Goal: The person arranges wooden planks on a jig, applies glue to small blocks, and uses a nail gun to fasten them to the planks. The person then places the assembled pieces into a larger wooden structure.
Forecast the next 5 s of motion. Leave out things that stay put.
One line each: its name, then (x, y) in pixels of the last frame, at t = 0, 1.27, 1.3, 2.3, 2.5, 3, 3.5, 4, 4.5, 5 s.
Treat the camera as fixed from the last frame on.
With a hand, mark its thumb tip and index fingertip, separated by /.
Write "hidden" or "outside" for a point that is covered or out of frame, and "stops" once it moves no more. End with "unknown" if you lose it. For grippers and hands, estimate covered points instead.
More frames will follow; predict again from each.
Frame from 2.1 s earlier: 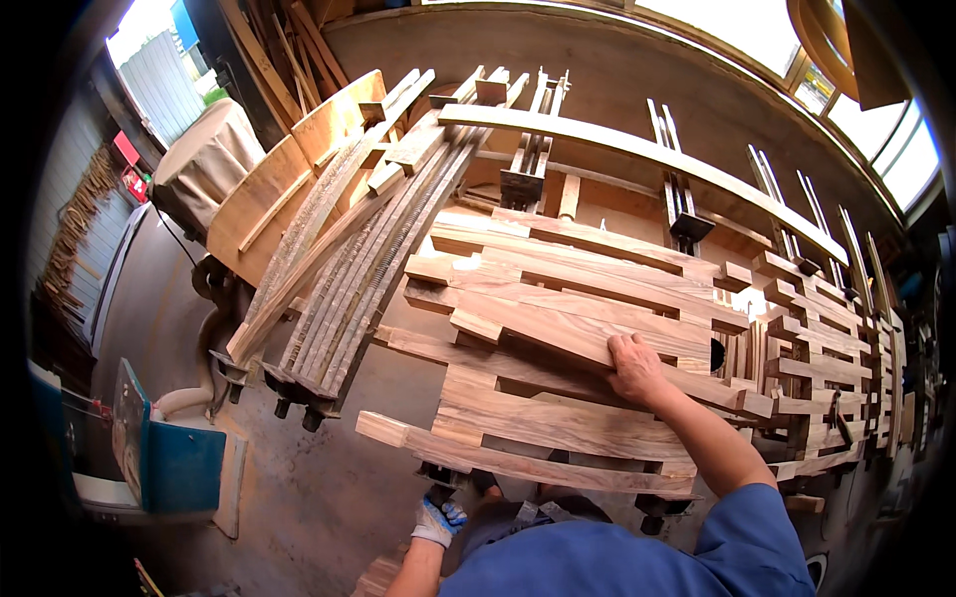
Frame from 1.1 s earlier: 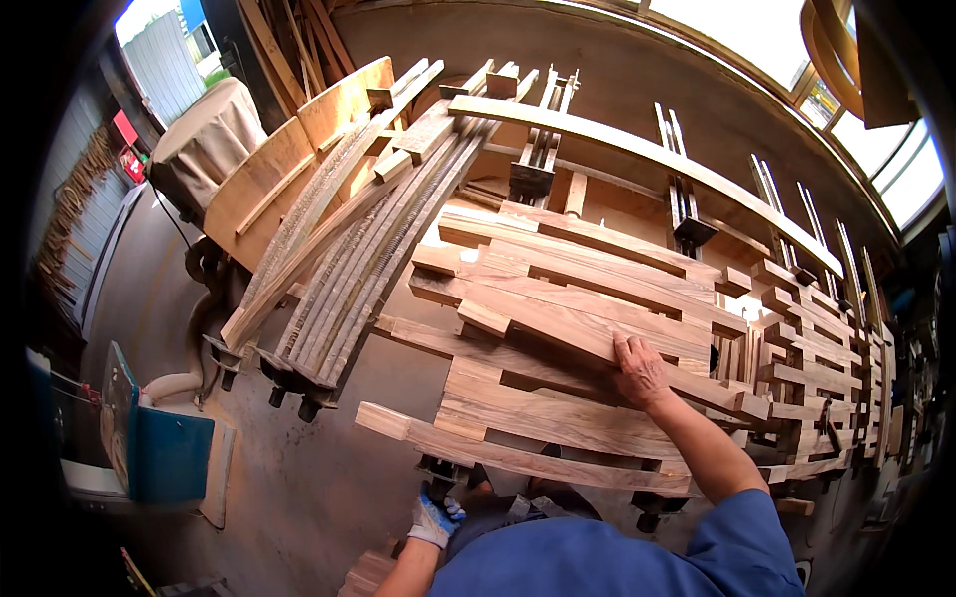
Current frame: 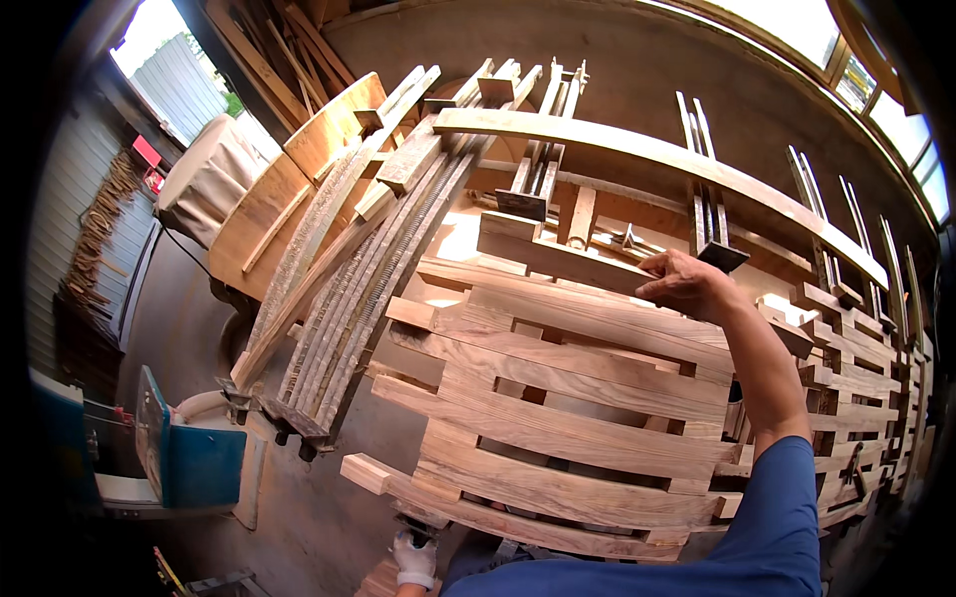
wooden plank with end blocks: (645, 281) (638, 279) (640, 280) (626, 272) stops
black clamp screw handle: (420, 539) hidden hidden (418, 546) (420, 548) (417, 541) (421, 526) (426, 512) stops
left hand: (431, 539)/(422, 529) (428, 540)/(421, 529) (427, 539)/(421, 529) (403, 533)/(420, 526) (407, 532)/(424, 526) (408, 533)/(424, 527) (438, 536)/(422, 519) (425, 503)/(437, 513) (414, 503)/(425, 507) (425, 507)/(428, 506)
right hand: (638, 296)/(643, 276) (599, 267)/(620, 264) (594, 266)/(618, 265) (593, 260)/(624, 263) (595, 260)/(624, 260) (599, 259)/(629, 251) (628, 543)/(637, 547) (660, 568)/(621, 571) (628, 558)/(628, 559) (648, 562)/(633, 561)

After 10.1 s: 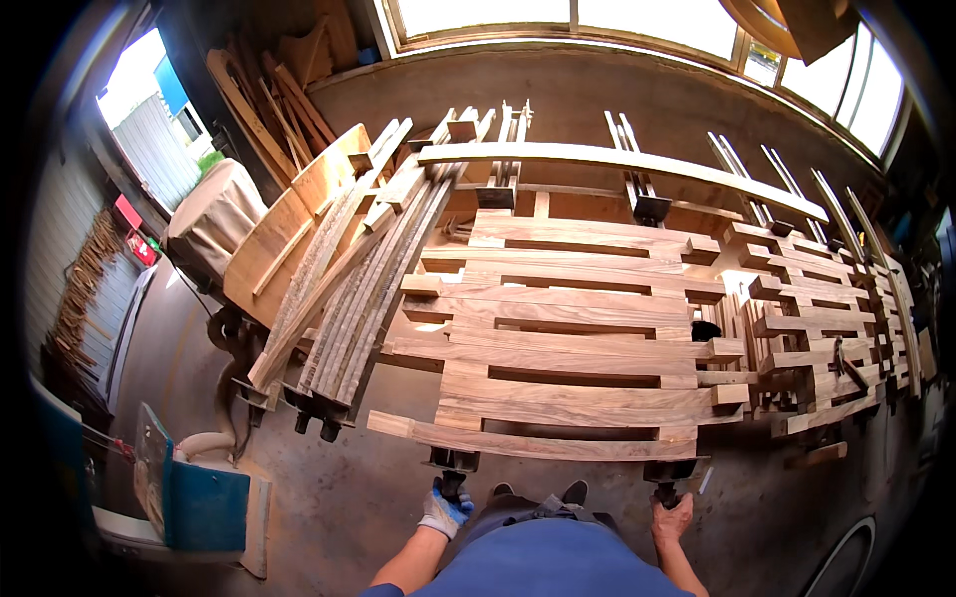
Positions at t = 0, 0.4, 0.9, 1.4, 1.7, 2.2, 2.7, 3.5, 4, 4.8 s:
wooden plank with end blocks: (317, 290) (317, 290) (317, 290) (317, 290) (317, 290) (317, 290) (317, 290) (326, 297) (332, 280) (512, 247)
left hand: (440, 476)/(454, 480) (454, 478)/(452, 475) (464, 482)/(447, 476) (445, 474)/(451, 476) (440, 473)/(455, 477) (441, 476)/(451, 479) (450, 487)/(454, 488) (322, 314)/(303, 299) (327, 305)/(310, 289) (470, 270)/(456, 239)
right hand: (664, 492)/(668, 504) (674, 494)/(661, 503) (676, 493)/(653, 505) (683, 492)/(648, 508) (668, 494)/(662, 502) (672, 495)/(656, 506) (661, 500)/(665, 503) (624, 504)/(633, 510) (585, 534)/(597, 540) (605, 402)/(613, 393)

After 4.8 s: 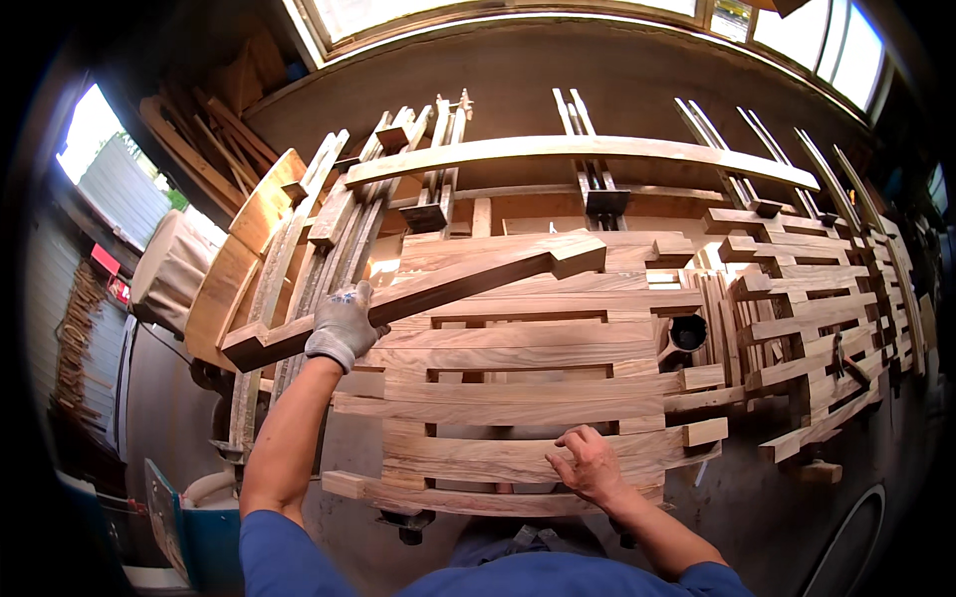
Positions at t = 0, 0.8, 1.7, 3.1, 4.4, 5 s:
wooden plank with end blocks: (426, 293) (483, 216) (498, 221) (505, 225) (509, 223) (513, 222)
left hand: (384, 327)/(365, 293) (470, 233)/(463, 206) (491, 222)/(501, 214) (501, 236)/(507, 213) (509, 240)/(505, 211) (572, 364)/(550, 326)
right hand: (550, 458)/(560, 446) (554, 458)/(565, 443) (560, 450)/(570, 439) (617, 542)/(646, 535) (624, 543)/(627, 542) (628, 523)/(614, 529)

